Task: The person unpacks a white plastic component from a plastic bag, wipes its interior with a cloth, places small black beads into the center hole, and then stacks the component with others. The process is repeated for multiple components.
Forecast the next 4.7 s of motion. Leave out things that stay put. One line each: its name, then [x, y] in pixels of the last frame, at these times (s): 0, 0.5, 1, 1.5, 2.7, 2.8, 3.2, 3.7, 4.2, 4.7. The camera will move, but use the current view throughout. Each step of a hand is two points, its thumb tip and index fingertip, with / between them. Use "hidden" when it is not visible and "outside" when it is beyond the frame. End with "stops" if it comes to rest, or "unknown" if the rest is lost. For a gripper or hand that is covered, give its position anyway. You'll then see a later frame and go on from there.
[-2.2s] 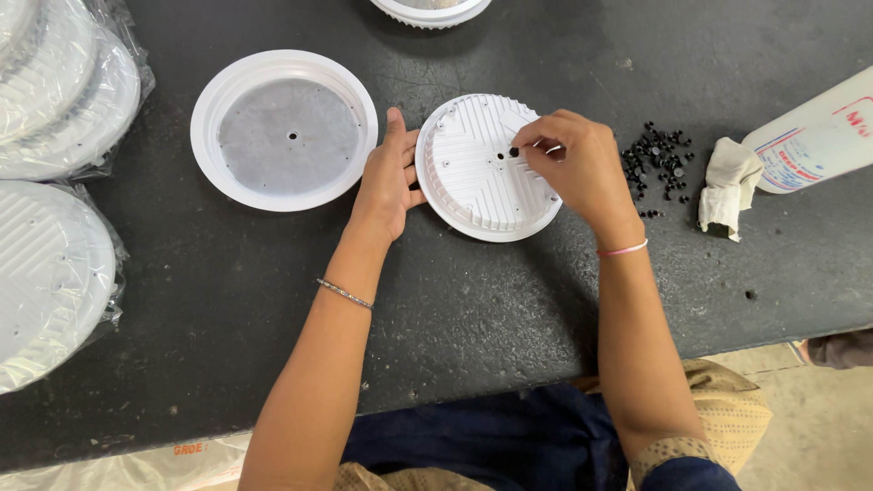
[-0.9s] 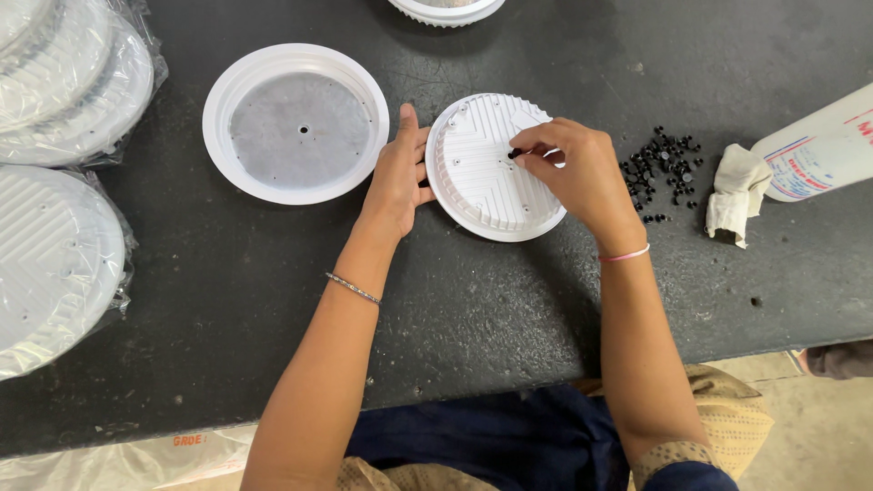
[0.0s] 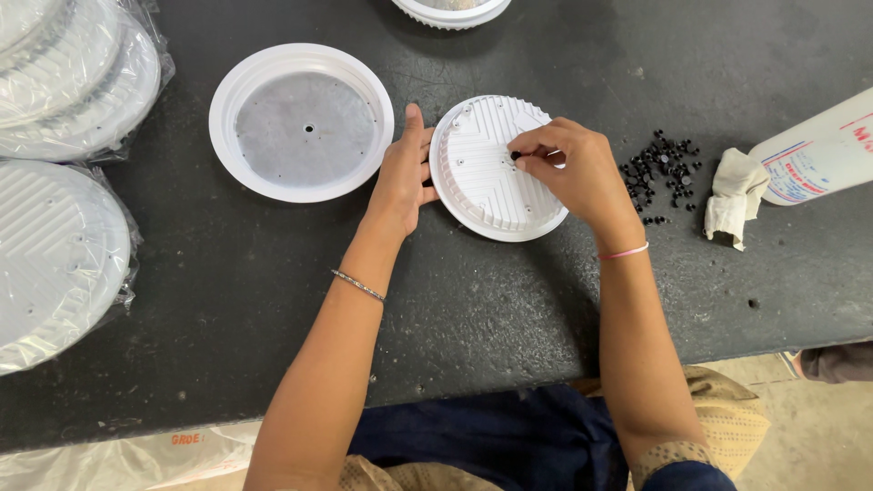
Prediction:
white round ribbed plastic housing: [502, 168] [498, 168] [499, 169] [496, 170] [500, 145] [505, 132] [504, 164] [495, 145] [495, 150] [490, 150]
left hand: [408, 110]/[445, 134] [395, 112]/[436, 134] [390, 112]/[434, 135] [395, 110]/[435, 134] [436, 125]/[450, 93] [408, 115]/[438, 84] [375, 119]/[408, 68] [350, 113]/[420, 74] [359, 119]/[434, 103] [374, 111]/[436, 111]
right hand: [521, 163]/[515, 143] [521, 150]/[525, 90] [508, 167]/[499, 88] [507, 168]/[495, 83] [644, 93]/[565, 100] [673, 93]/[585, 90] [708, 105]/[619, 109] [706, 119]/[633, 49] [727, 123]/[642, 47] [693, 112]/[606, 60]

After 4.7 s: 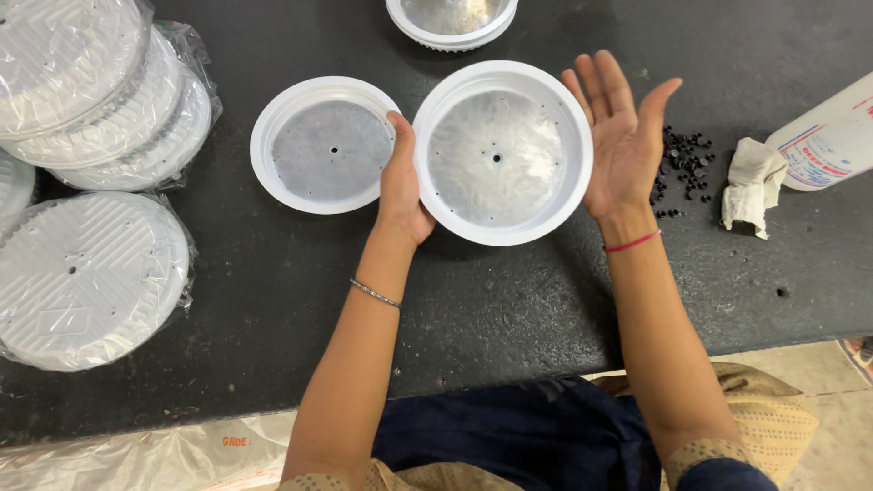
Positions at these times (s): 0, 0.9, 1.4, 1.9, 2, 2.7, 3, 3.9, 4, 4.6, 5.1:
white round ribbed plastic housing: [502, 153] [452, 117] [459, 75] outside outside outside outside stops
white round ribbed plastic housing: [330, 146] [330, 146] [330, 146] [330, 146] [330, 146] [330, 146] [330, 146] [459, 99] [464, 100] [486, 103] [470, 119]
left hand: [390, 117]/[445, 116] [320, 106]/[380, 77] [216, 104]/[173, 93] [203, 111]/[160, 100] [201, 109]/[160, 98] [188, 117]/[166, 107] [171, 132]/[199, 129] [315, 99]/[358, 73] [320, 108]/[366, 78] [348, 104]/[404, 73] [333, 108]/[383, 84]
right hand: [676, 90]/[597, 55] [540, 131]/[510, 127] [529, 84]/[508, 88] outside outside [434, 2]/[432, 19] [409, 46]/[405, 73] [545, 121]/[537, 81] [552, 121]/[544, 82] [564, 123]/[559, 88] [560, 128]/[543, 105]

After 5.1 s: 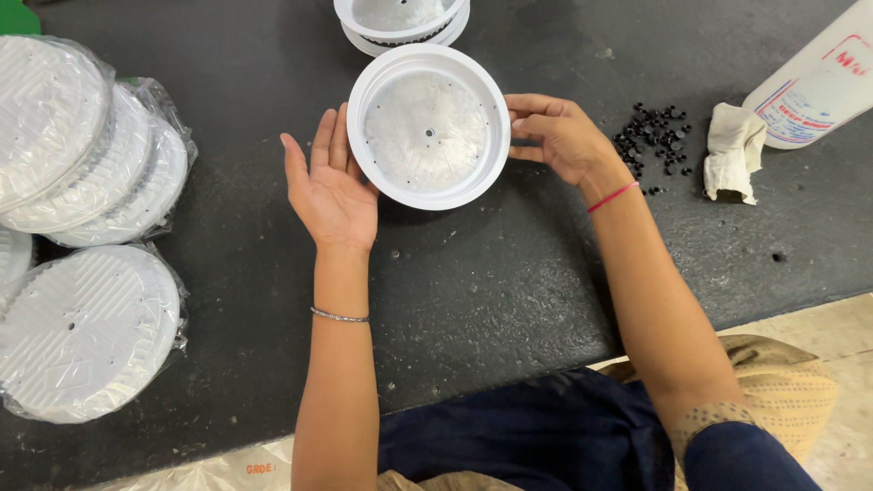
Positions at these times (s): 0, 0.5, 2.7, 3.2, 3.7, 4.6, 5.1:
white round ribbed plastic housing: [428, 127] [424, 125] [458, 204] stops
crumpled off-white cloth: [734, 150] [734, 150] hidden hidden hidden hidden [556, 192]
white plastic bottle with red and blue label: [821, 82] [821, 82] [821, 82] [850, 61] outside [834, 86] [814, 86]
left hand: [283, 139]/[334, 108] [278, 143]/[327, 111] [330, 144]/[353, 140] [324, 142]/[347, 138] [305, 144]/[335, 139] [316, 141]/[350, 133] [467, 196]/[461, 173]

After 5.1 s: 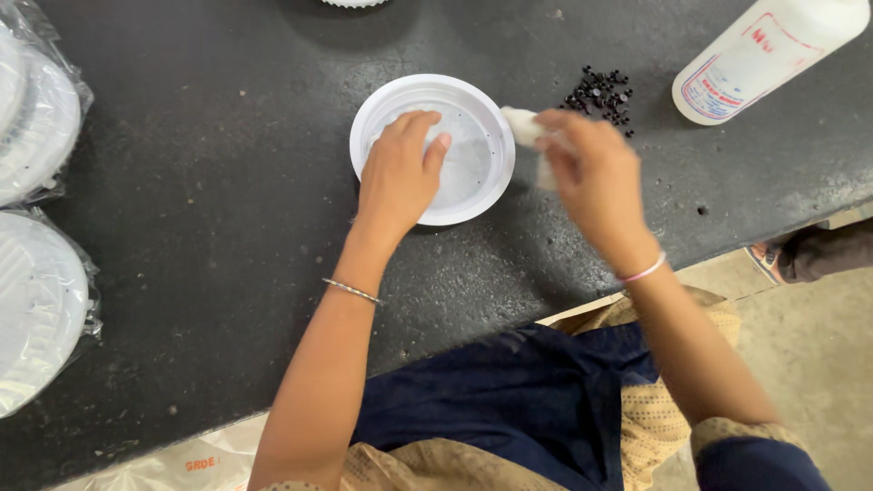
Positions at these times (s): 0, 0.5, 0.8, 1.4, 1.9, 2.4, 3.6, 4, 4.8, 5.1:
crumpled off-white cloth: [532, 136] [478, 89] [419, 68] [469, 217] [682, 78] [684, 81] [719, 76] stops
left hand: [443, 141]/[435, 118] [454, 150]/[443, 130] [455, 138]/[443, 133] [449, 152]/[441, 136] [363, 97]/[360, 94] [360, 86]/[378, 97] [419, 98]/[451, 75] [414, 101]/[450, 72] [422, 105]/[444, 66] [424, 97]/[443, 64]
right hand: [550, 145]/[544, 116] [511, 106]/[490, 97] [452, 67]/[433, 68] [503, 231]/[474, 218] [693, 94]/[691, 76] [681, 106]/[694, 75] [426, 114]/[410, 106] [430, 110]/[410, 107] [434, 112]/[415, 105] [439, 111]/[418, 107]

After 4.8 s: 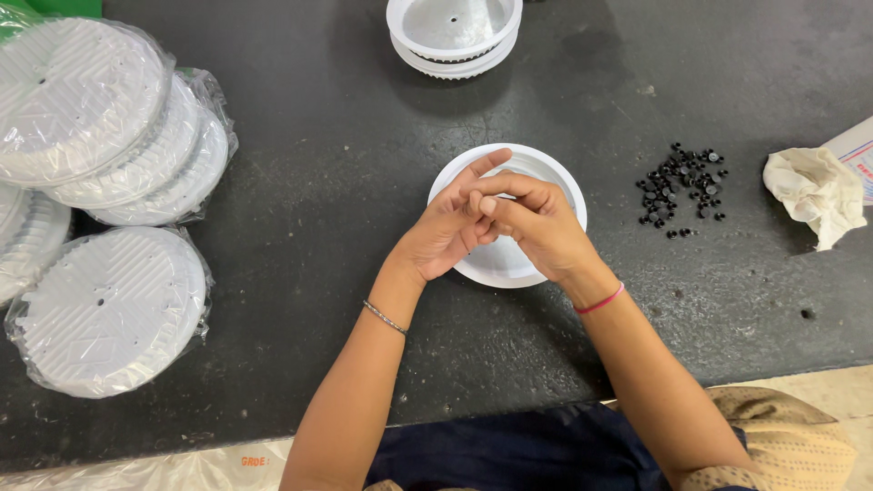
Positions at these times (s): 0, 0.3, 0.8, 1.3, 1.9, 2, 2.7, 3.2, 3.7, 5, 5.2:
white round ribbed plastic housing: [507, 215] [507, 215] [507, 215] [507, 215] [507, 215] [507, 215] [504, 214] [570, 138] [508, 190] [486, 203] [488, 202]
left hand: [477, 200]/[507, 157] [480, 193]/[507, 155] [481, 200]/[507, 154] [483, 204]/[505, 156] [368, 146]/[378, 151] [368, 145]/[378, 154] [346, 140]/[371, 152] [379, 142]/[421, 138] [397, 155]/[449, 167] [395, 159]/[438, 179] [395, 160]/[441, 177]
right hand: [490, 202]/[474, 194] [494, 203]/[475, 196] [493, 206]/[476, 198] [490, 211]/[472, 200] [619, 140]/[611, 132] [588, 154]/[583, 145] [461, 298]/[484, 263] [628, 116]/[611, 125] [603, 131]/[557, 145] [614, 172]/[620, 160] [604, 185]/[604, 171]

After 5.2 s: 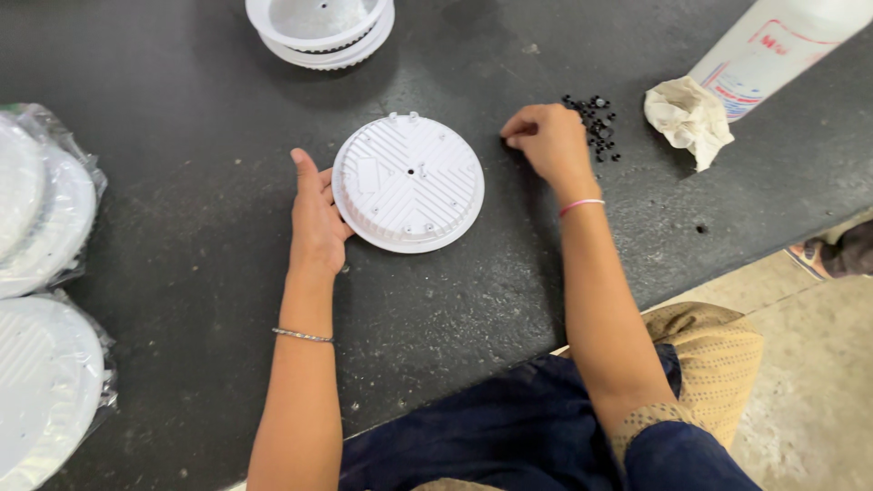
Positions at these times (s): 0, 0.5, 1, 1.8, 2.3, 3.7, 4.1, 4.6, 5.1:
white round ribbed plastic housing: [408, 181] [408, 181] [409, 180] [410, 177] [410, 177] [404, 167] [403, 167] [401, 172] [407, 154]
small black bead: [506, 140] [506, 138] [495, 127] [402, 165] [401, 165] [414, 159] [411, 166] [405, 177] [402, 166]
left hand: [294, 155]/[352, 165] [295, 154]/[353, 163] [295, 154]/[355, 160] [300, 148]/[352, 155] [300, 148]/[349, 154] [356, 164]/[338, 138] [354, 170]/[335, 137] [353, 186]/[334, 145] [340, 179]/[320, 135]
right hand: [512, 141]/[509, 128] [514, 141]/[513, 122] [500, 132]/[499, 115] [408, 170]/[399, 157] [409, 170]/[400, 157] [417, 168]/[405, 65] [418, 172]/[398, 68] [439, 96]/[452, 66] [480, 161]/[457, 148]

